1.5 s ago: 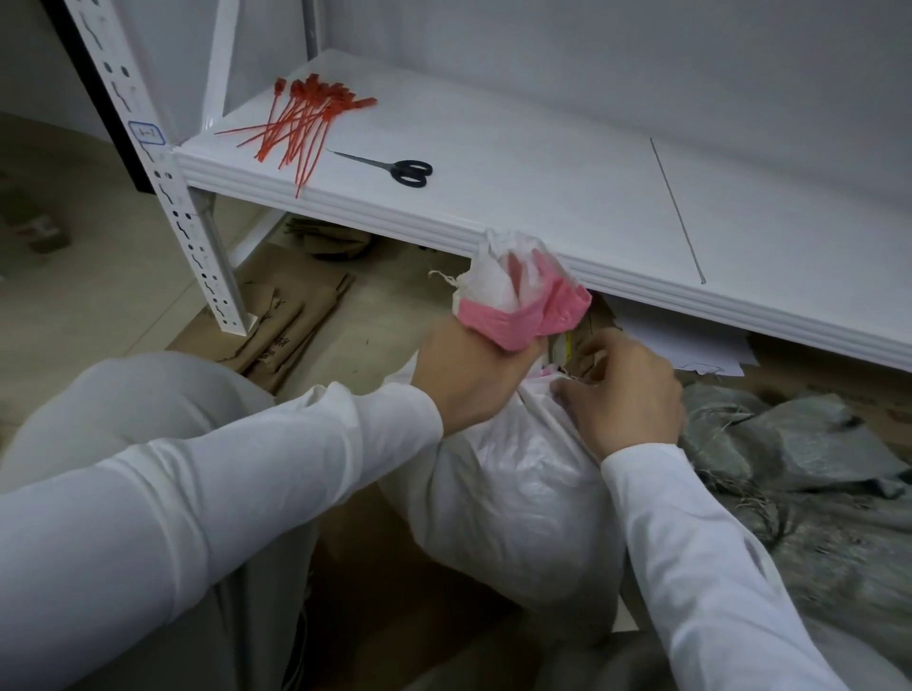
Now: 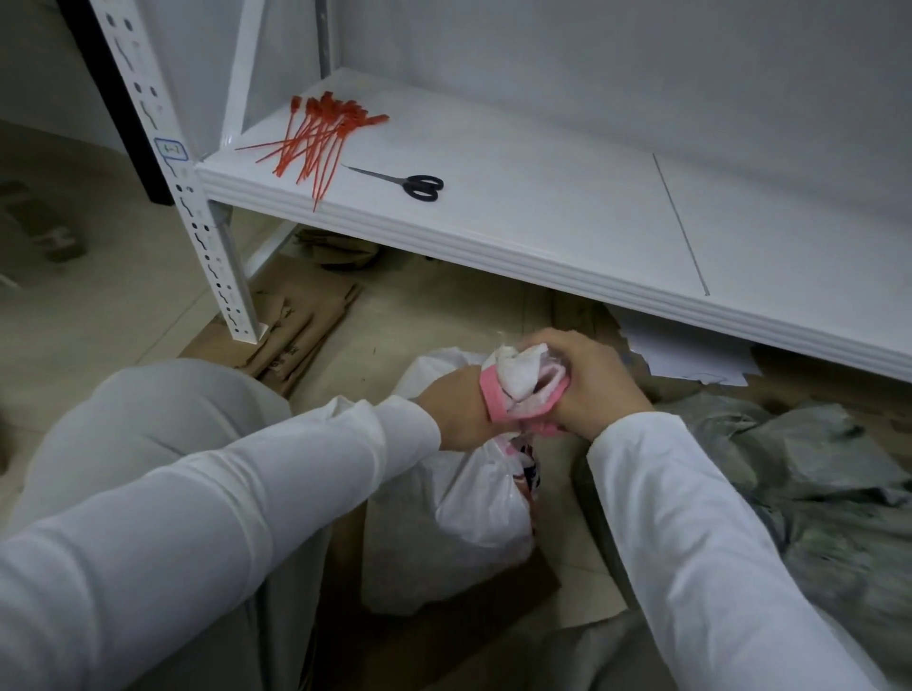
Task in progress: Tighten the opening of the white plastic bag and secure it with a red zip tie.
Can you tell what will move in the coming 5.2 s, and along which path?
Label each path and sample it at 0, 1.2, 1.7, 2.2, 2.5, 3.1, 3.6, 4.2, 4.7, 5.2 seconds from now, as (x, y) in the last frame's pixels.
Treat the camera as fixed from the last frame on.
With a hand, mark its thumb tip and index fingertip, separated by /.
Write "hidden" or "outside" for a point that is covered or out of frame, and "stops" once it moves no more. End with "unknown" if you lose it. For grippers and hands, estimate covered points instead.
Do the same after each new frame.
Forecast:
white and pink plastic bag: (453, 492) (432, 435) (424, 428) (425, 440) (437, 454) (445, 480) (447, 483) (451, 486) (455, 495) (465, 489)
red zip tie: hidden hidden (331, 153) (345, 102) (482, 182) (459, 348) (465, 407) hidden hidden hidden
left hand: (525, 414)/(521, 389) (345, 199)/(329, 175) (310, 185)/(309, 195) (322, 135)/(346, 161) (387, 212)/(398, 235) (416, 329)/(427, 338) (404, 392)/(412, 396) (424, 411)/(442, 412) (520, 451)/(474, 431) (509, 414)/(480, 426)
right hand: (523, 395)/(512, 360) (493, 336)/(488, 342) (473, 324)/(473, 330) (486, 340)/(486, 343) (488, 363)/(490, 362) (506, 395)/(494, 379) (516, 400)/(507, 368) (512, 398)/(528, 343) (514, 395)/(522, 359) (491, 386)/(513, 372)

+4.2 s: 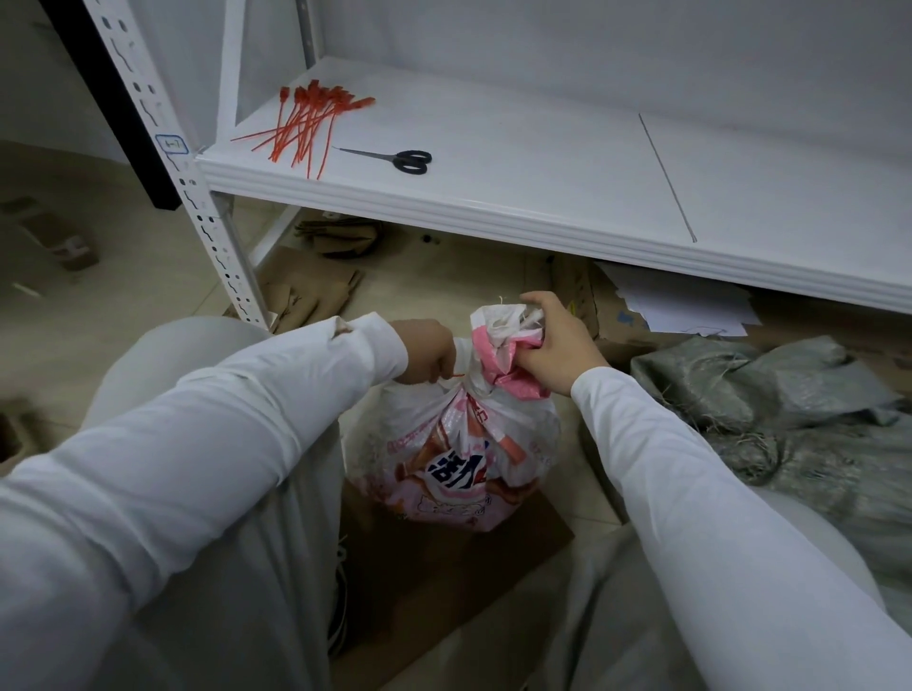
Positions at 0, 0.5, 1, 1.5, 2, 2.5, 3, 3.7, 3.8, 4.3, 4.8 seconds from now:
white and pink plastic bag: (459, 435) (463, 441) (471, 435) (481, 438) (495, 473) (498, 485) (481, 478) (494, 463) (500, 453) (526, 424) (503, 424)
red zip tie: hidden hidden hidden (511, 357) (536, 375) (535, 394) (483, 421) (499, 416) (504, 406) (527, 338) (523, 345)
left hand: (428, 368)/(446, 370) (520, 395)/(476, 383) (507, 364)/(482, 379) (507, 351)/(488, 361) (526, 340)/(507, 355) (535, 385)/(521, 382) (528, 359)/(497, 337) (526, 348)/(505, 359) (526, 337)/(508, 353) (523, 307)/(514, 330) (500, 304)/(495, 331)
right hand: (509, 348)/(521, 297) (511, 344)/(517, 312) (487, 336)/(508, 323) (539, 372)/(524, 360) (577, 386)/(565, 396) (547, 389)/(550, 394) (495, 412)/(521, 406) (512, 394)/(523, 392) (517, 386)/(524, 378) (576, 343)/(554, 339) (550, 370)/(532, 344)

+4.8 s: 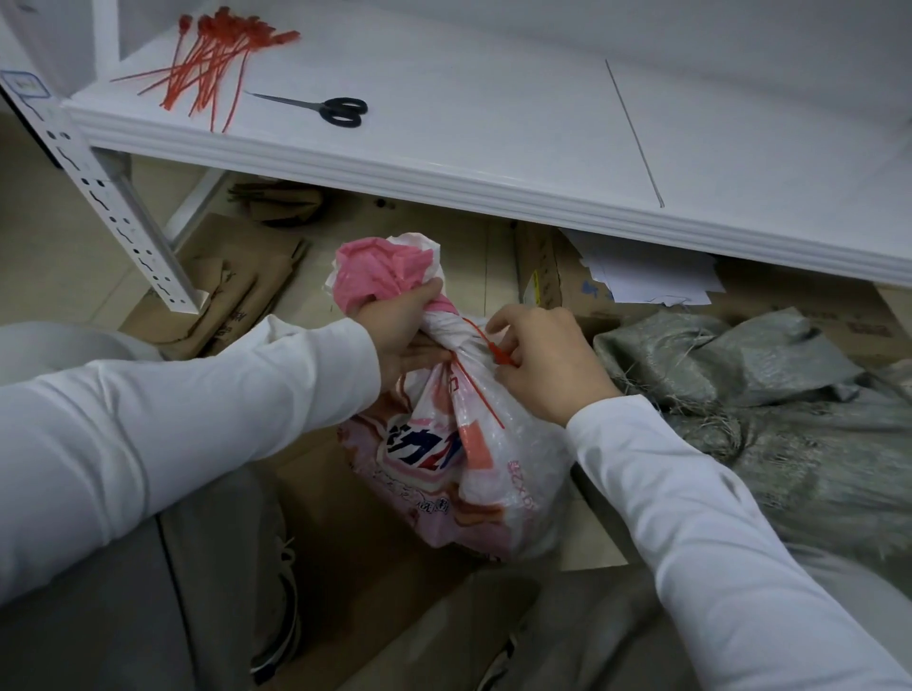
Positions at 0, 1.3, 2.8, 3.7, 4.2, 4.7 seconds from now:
white and pink plastic bag: (453, 420) (459, 392) (451, 421) stops
red zip tie: (473, 331) (501, 308) (502, 389) (487, 365) (502, 364) (502, 343)
left hand: (446, 284)/(443, 315) (464, 245)/(437, 255) (480, 373)/(475, 371) (482, 373)/(455, 378) (483, 378)/(469, 380) (484, 369)/(468, 373)
right hand: (503, 360)/(483, 330) (512, 307)/(493, 337) (478, 361)/(475, 395) (499, 369)/(496, 388) (516, 377)/(497, 363) (522, 337)/(503, 325)

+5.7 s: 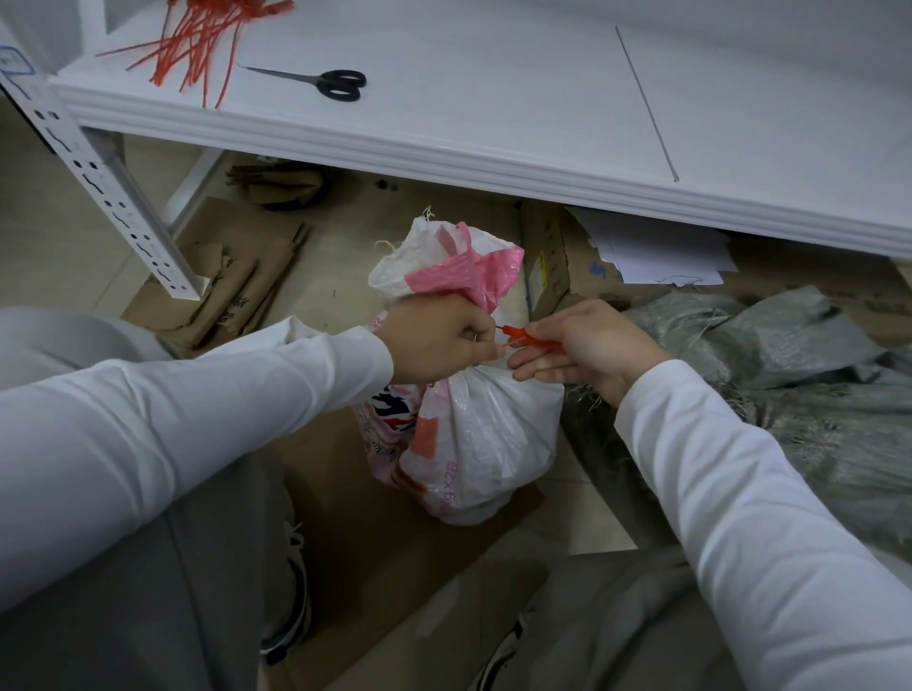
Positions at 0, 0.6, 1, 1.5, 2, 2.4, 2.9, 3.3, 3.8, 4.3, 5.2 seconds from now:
red zip tie: (516, 336) (515, 339) (511, 343) (512, 348) (504, 346) (511, 340) (504, 338) (501, 336) (504, 353) (506, 338) (500, 353)
left hand: (504, 342)/(472, 358) (505, 343)/(469, 358) (497, 346)/(463, 359) (493, 337)/(468, 352) (492, 336)/(481, 351) (486, 352)/(485, 352) (492, 348)/(478, 356) (490, 346)/(477, 353) (487, 353)/(474, 363) (494, 341)/(473, 353) (486, 342)/(471, 356)
right hand: (525, 326)/(510, 349) (516, 332)/(503, 349) (509, 337)/(499, 349) (494, 334)/(489, 345) (498, 322)/(493, 341) (507, 332)/(507, 343) (494, 324)/(496, 340) (497, 326)/(493, 342) (487, 336)/(485, 354) (504, 328)/(499, 333) (492, 335)/(487, 345)

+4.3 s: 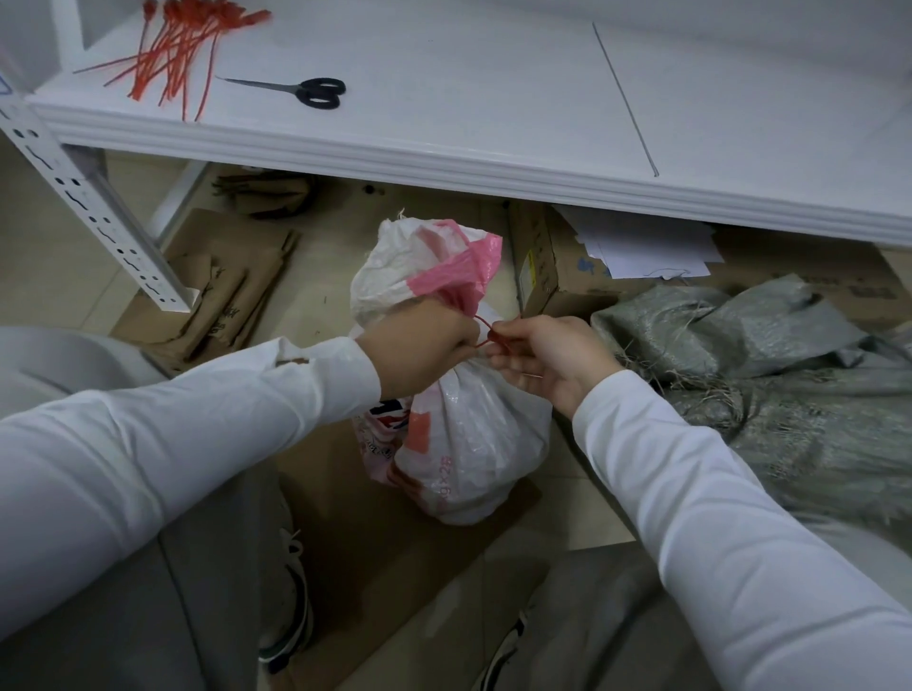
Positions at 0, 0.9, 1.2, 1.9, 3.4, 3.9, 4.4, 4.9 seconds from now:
red zip tie: (493, 338) (487, 353) (494, 344) (493, 341) (483, 377) (474, 369) (474, 383) (467, 401)
left hand: (481, 342)/(461, 354) (474, 343)/(459, 358) (464, 339)/(457, 344) (472, 336)/(457, 348) (439, 348)/(454, 345) (471, 365)/(467, 330) (477, 384)/(473, 359) (482, 389)/(471, 374)
right hand: (491, 328)/(486, 333) (479, 335)/(474, 345) (483, 330)/(481, 337) (490, 332)/(487, 338) (473, 355)/(475, 367) (463, 356)/(473, 373) (483, 367)/(497, 395) (465, 375)/(485, 396)

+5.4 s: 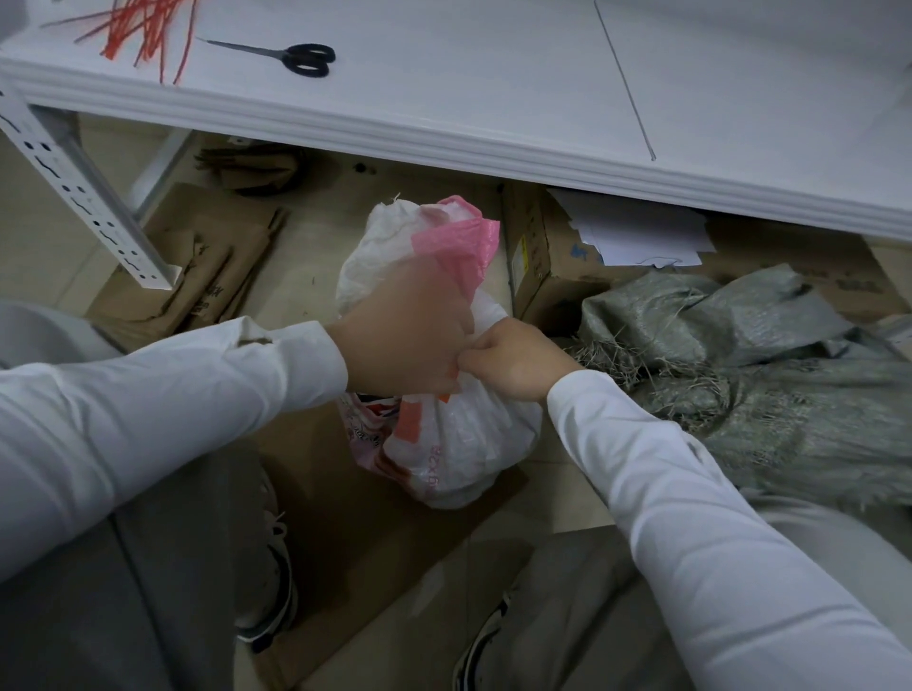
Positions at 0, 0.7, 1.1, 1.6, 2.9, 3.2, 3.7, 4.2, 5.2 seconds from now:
white and pink plastic bag: (437, 399) (437, 393) (433, 393) (433, 392) (427, 390) (423, 392) (428, 388) (428, 392) (412, 390)
red zip tie: (452, 382) (438, 373) (430, 365) (431, 366) (424, 366) (415, 362) (438, 345) (440, 353) (420, 350)
left hand: (467, 381)/(458, 352) (468, 359)/(460, 350) (462, 350)/(455, 347) (458, 343)/(446, 345) (448, 355)/(460, 343) (439, 347)/(445, 344) (414, 340)/(459, 326) (440, 317)/(439, 315) (425, 363)/(437, 327)
right hand: (455, 354)/(472, 376) (453, 345)/(477, 369) (460, 335)/(488, 370) (466, 337)/(464, 346) (447, 339)/(455, 371) (444, 335)/(459, 370) (471, 357)/(474, 367) (463, 352)/(460, 353) (430, 328)/(450, 359)

